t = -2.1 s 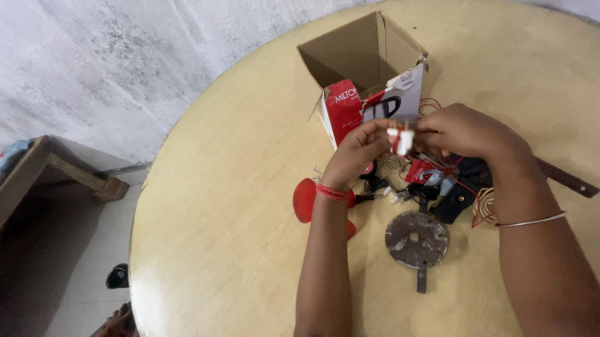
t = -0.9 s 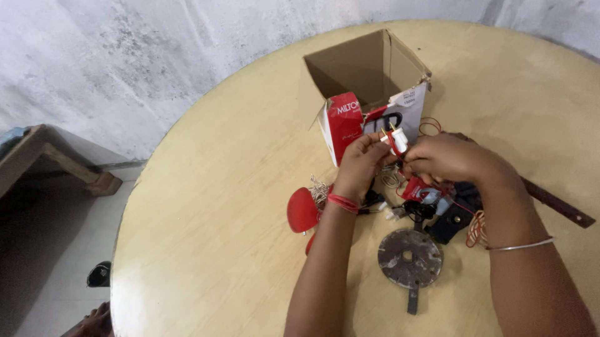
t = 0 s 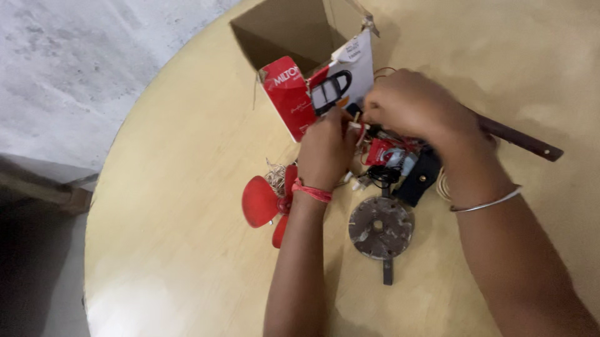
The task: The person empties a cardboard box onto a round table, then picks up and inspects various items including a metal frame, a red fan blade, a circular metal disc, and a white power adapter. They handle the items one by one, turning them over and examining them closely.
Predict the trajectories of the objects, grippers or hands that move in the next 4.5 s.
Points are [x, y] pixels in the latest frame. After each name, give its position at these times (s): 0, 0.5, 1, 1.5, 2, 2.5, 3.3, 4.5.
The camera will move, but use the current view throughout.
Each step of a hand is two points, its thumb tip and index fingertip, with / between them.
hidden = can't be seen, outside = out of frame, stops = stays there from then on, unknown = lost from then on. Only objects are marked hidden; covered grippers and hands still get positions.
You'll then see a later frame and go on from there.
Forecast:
white plug with red wire: [357, 128] [331, 106] [346, 111] [369, 143] [360, 121] [329, 94] [359, 128] [346, 127]
left hand: [354, 124]/[346, 117] [326, 113]/[326, 107] [328, 110]/[339, 103] [362, 145]/[359, 132] [355, 122]/[345, 115] [316, 101]/[322, 98] [357, 130]/[348, 123] [333, 125]/[339, 112]
right hand: [369, 116]/[369, 115] [342, 123]/[354, 126] [357, 134]/[368, 146] [382, 118]/[383, 120] [375, 116]/[377, 114] [349, 132]/[358, 144] [373, 118]/[383, 121] [390, 99]/[389, 104]

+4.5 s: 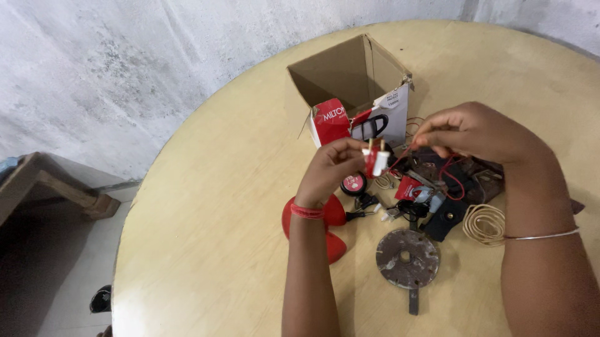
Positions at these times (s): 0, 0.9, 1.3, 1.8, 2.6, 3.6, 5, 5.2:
white plug with red wire: [376, 161] [370, 141] [365, 138] [389, 166] [379, 143] [383, 135] [386, 143] [394, 157]
left hand: [365, 158]/[371, 147] [364, 141]/[358, 140] [352, 139]/[361, 135] [380, 165]/[380, 160] [371, 142]/[373, 128] [391, 147]/[375, 129] [376, 144]/[393, 143] [385, 156]/[398, 155]
right hand: [419, 141]/[417, 145] [388, 169]/[396, 175] [393, 165]/[401, 177] [412, 144]/[413, 154] [389, 149]/[394, 149] [398, 134]/[401, 129] [400, 157]/[400, 161] [407, 147]/[399, 144]

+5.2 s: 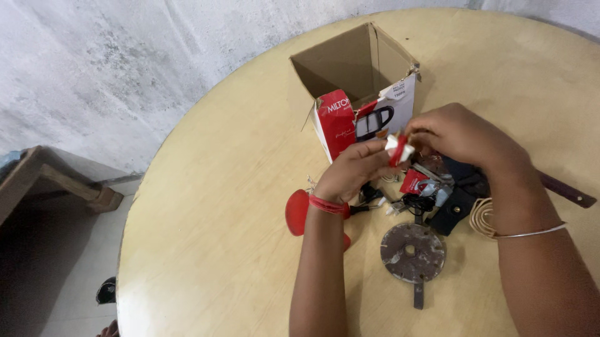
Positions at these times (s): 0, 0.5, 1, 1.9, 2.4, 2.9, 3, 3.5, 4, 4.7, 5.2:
white plug with red wire: [398, 150] [398, 146] [382, 134] [340, 117] [388, 151] [393, 140] [391, 138] [369, 121] [375, 133] [392, 149] [379, 131]
left hand: [390, 149]/[403, 147] [394, 148]/[399, 140] [381, 138]/[374, 124] [329, 124]/[344, 113] [381, 152]/[390, 141] [391, 144]/[386, 131] [389, 140]/[381, 124] [364, 129]/[364, 122] [361, 132]/[377, 123] [387, 153]/[387, 142] [376, 136]/[364, 120]
right hand: [413, 140]/[404, 137] [418, 132]/[422, 130] [397, 147]/[404, 142] [399, 148]/[387, 146] [417, 132]/[417, 135] [408, 125]/[409, 124] [405, 127]/[407, 130] [384, 150]/[380, 150] [403, 147]/[400, 143] [411, 133]/[418, 129] [392, 143]/[395, 135]

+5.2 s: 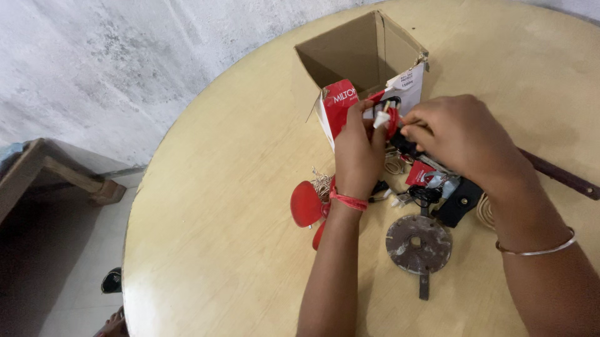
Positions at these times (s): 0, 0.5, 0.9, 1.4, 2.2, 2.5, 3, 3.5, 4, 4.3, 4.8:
white plug with red wire: [386, 119] [362, 107] [394, 141] [396, 135] [380, 110] [368, 107] [359, 108] [349, 115] [373, 112] [384, 132] [378, 138]
left hand: [383, 124]/[371, 107] [354, 113]/[364, 106] [386, 143]/[391, 133] [391, 136]/[392, 122] [376, 116]/[370, 99] [364, 113]/[357, 101] [350, 115]/[360, 108] [349, 116]/[338, 111] [364, 119]/[372, 117] [378, 135]/[384, 128] [376, 139]/[378, 129]
right hand: [400, 131]/[404, 123] [391, 149]/[390, 152] [414, 131]/[415, 130] [413, 118]/[414, 122] [395, 117]/[405, 102] [385, 123]/[387, 118] [386, 142]/[384, 142] [387, 161]/[384, 166] [391, 148]/[389, 157] [395, 135]/[390, 142] [394, 125]/[392, 129]

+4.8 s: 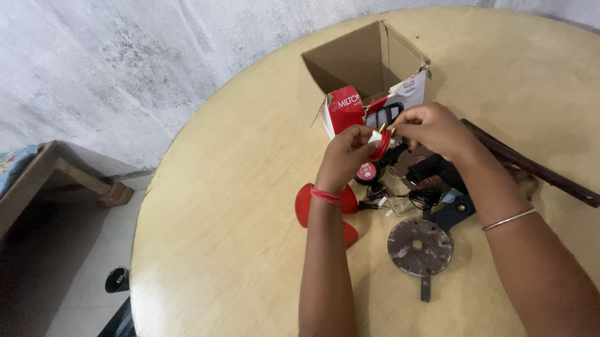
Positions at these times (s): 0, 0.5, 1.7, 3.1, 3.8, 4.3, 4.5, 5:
white plug with red wire: [380, 142] [384, 141] [383, 121] [381, 118] [380, 113] stops
left hand: [377, 143]/[379, 133] [382, 144]/[377, 131] [376, 120]/[381, 107] [369, 123]/[378, 110] [373, 120]/[374, 108] [378, 113]/[377, 98] [376, 112]/[375, 96] [373, 112]/[372, 95]
right hand: [395, 130]/[393, 133] [404, 122]/[406, 124] [395, 137]/[394, 143] [394, 106]/[393, 101] [389, 113]/[398, 90] [397, 107]/[420, 71] [394, 106]/[423, 69] [393, 110]/[398, 84]

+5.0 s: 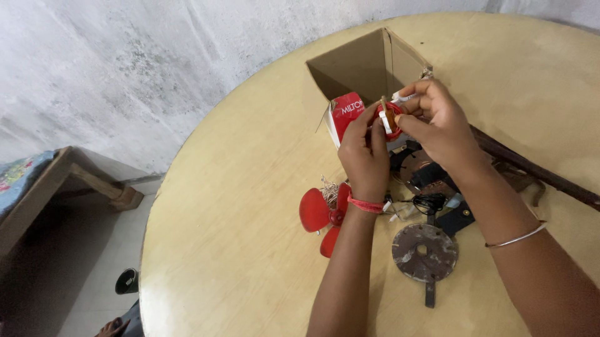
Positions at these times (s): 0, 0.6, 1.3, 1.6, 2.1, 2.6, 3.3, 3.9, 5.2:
white plug with red wire: [389, 121] [382, 123] [389, 96] [380, 89] hidden hidden hidden hidden hidden
black oblong case: [427, 176] [427, 176] [427, 176] [427, 176] [427, 176] [433, 175] [441, 173] [433, 170] [412, 170]
left hand: [377, 120]/[376, 103] [369, 122]/[368, 108] [381, 121]/[373, 96] [379, 133]/[371, 95] [377, 135]/[376, 102] [411, 180]/[409, 155] [422, 189]/[417, 164] [418, 175]/[413, 160] [408, 176]/[406, 161]
right hand: [397, 118]/[402, 92] [389, 120]/[397, 103] [399, 113]/[396, 104] [387, 130]/[384, 93] [391, 133]/[385, 100] [423, 166]/[426, 153] [449, 172]/[445, 154] [450, 166]/[451, 151] [433, 185]/[433, 168]

